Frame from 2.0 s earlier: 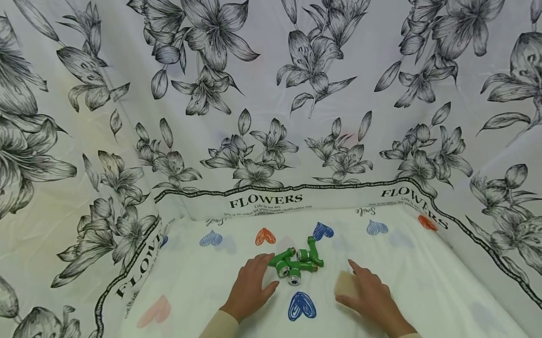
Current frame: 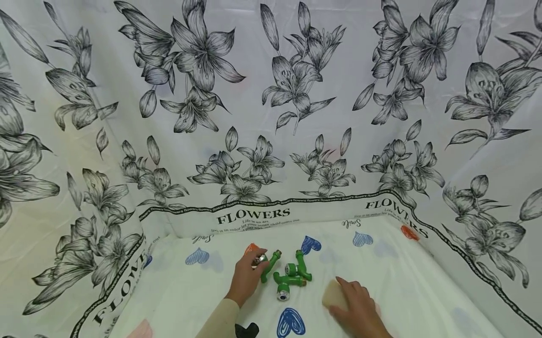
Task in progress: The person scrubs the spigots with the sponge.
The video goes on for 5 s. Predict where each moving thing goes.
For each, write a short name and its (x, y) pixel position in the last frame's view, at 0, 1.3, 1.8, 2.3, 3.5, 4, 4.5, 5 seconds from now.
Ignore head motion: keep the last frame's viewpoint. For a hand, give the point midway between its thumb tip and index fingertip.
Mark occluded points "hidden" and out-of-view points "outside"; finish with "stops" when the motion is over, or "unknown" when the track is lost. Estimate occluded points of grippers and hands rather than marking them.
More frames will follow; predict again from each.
beige sponge: (334, 295) (289, 284) (298, 276) (305, 272) (290, 286) (304, 273) (293, 286) (287, 291)
green spigot: (269, 265) (277, 275) (285, 286) (288, 287) (278, 280) (288, 289) (282, 284) (276, 277)
left hand: (263, 259) (272, 274) (275, 277) (276, 279) (272, 278) (277, 281) (276, 280) (272, 278)
right hand: (327, 296) (282, 283) (292, 274) (297, 271) (283, 285) (297, 273) (287, 285) (279, 291)

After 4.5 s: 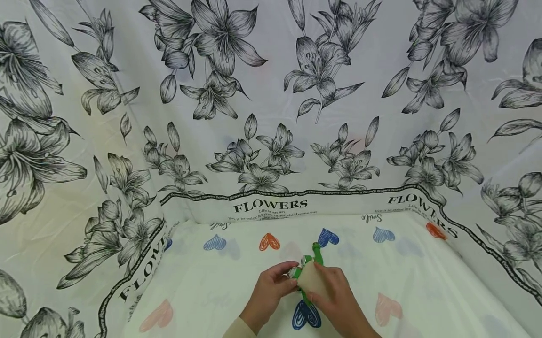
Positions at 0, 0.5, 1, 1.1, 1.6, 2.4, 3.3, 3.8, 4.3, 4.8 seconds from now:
beige sponge: (311, 281) (304, 285) (305, 284) (305, 284) (324, 268) (307, 291) (321, 277) (316, 280) (309, 290) (310, 281)
green spigot: (299, 277) (293, 270) (291, 271) (291, 271) (300, 279) (289, 272) (299, 280) (296, 279) (290, 275) (294, 271)
left hand: (293, 273) (289, 270) (287, 270) (286, 270) (286, 273) (282, 269) (287, 275) (286, 274) (282, 271) (303, 295)
right hand: (304, 278) (296, 284) (298, 284) (299, 283) (317, 267) (299, 287) (314, 275) (309, 278) (303, 281) (304, 273)

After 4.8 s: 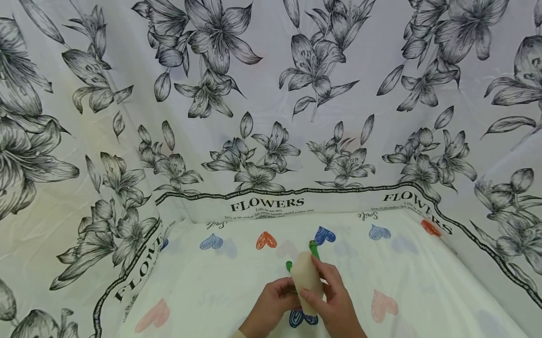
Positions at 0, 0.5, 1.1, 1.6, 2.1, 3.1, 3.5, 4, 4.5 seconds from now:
beige sponge: (306, 279) (318, 272) (318, 274) (301, 285) (316, 275) (298, 287) (302, 285) (315, 272) (331, 267)
green spigot: (290, 269) (298, 278) (298, 277) (288, 267) (297, 277) (290, 265) (289, 262) (293, 275) (297, 273)
left hand: (299, 293) (298, 290) (299, 287) (295, 285) (298, 286) (288, 282) (287, 274) (294, 283) (297, 283)
right hand: (300, 271) (311, 267) (310, 269) (294, 279) (309, 270) (290, 285) (296, 282) (313, 272) (330, 268)

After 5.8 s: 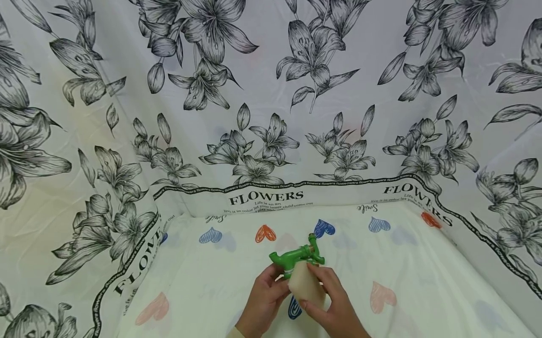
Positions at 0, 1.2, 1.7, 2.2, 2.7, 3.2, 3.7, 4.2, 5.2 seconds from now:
green spigot: (290, 259) (288, 262) (296, 268) (292, 267) (287, 267) (288, 270) (288, 261) (289, 263) (285, 270)
right hand: (296, 282) (292, 285) (303, 273) (298, 281) (295, 284) (304, 276) (293, 286) (298, 282) (302, 274)

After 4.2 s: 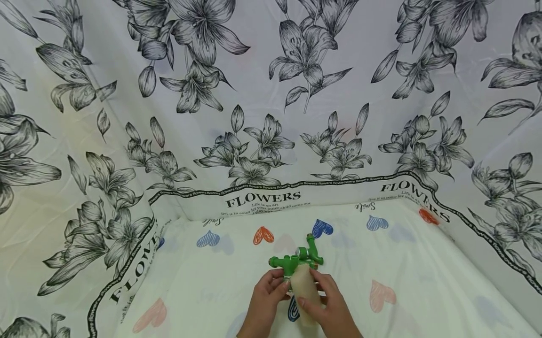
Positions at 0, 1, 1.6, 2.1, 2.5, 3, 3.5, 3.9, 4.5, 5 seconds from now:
beige sponge: (304, 290) (306, 283) (313, 280) (305, 286) (304, 286) (312, 282) (296, 294) (294, 294) (303, 293) (303, 294)
green spigot: (287, 265) (283, 272) (286, 277) (281, 275) (279, 276) (284, 280) (272, 272) (260, 260) (185, 264) (169, 280)
left hand: (283, 277) (281, 270) (281, 271) (280, 271) (280, 273) (280, 276) (272, 266) (259, 260) (179, 264) (162, 282)
right hand: (296, 283) (300, 276) (307, 271) (300, 279) (299, 278) (306, 273) (290, 285) (287, 286) (296, 285) (295, 286)

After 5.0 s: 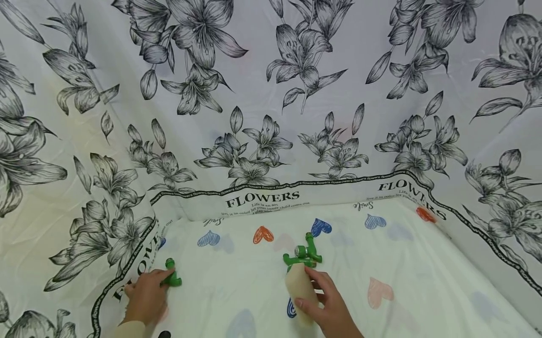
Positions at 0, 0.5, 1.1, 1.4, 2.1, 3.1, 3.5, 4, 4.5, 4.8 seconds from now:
beige sponge: (301, 290) (302, 289) (313, 289) (321, 291) (328, 296) (322, 289) (310, 285) (307, 285) (318, 279) (314, 281)
green spigot: (310, 250) (310, 250) (310, 250) (310, 250) (311, 249) (295, 239) (294, 256) (294, 277) (296, 283) (295, 283)
left hand: (163, 280) (178, 256) (237, 227) (269, 233) (300, 247) (287, 238) (286, 249) (288, 264) (287, 269) (286, 268)
right hand: (293, 282) (295, 282) (306, 281) (313, 282) (321, 286) (314, 279) (303, 275) (299, 277) (309, 270) (306, 273)

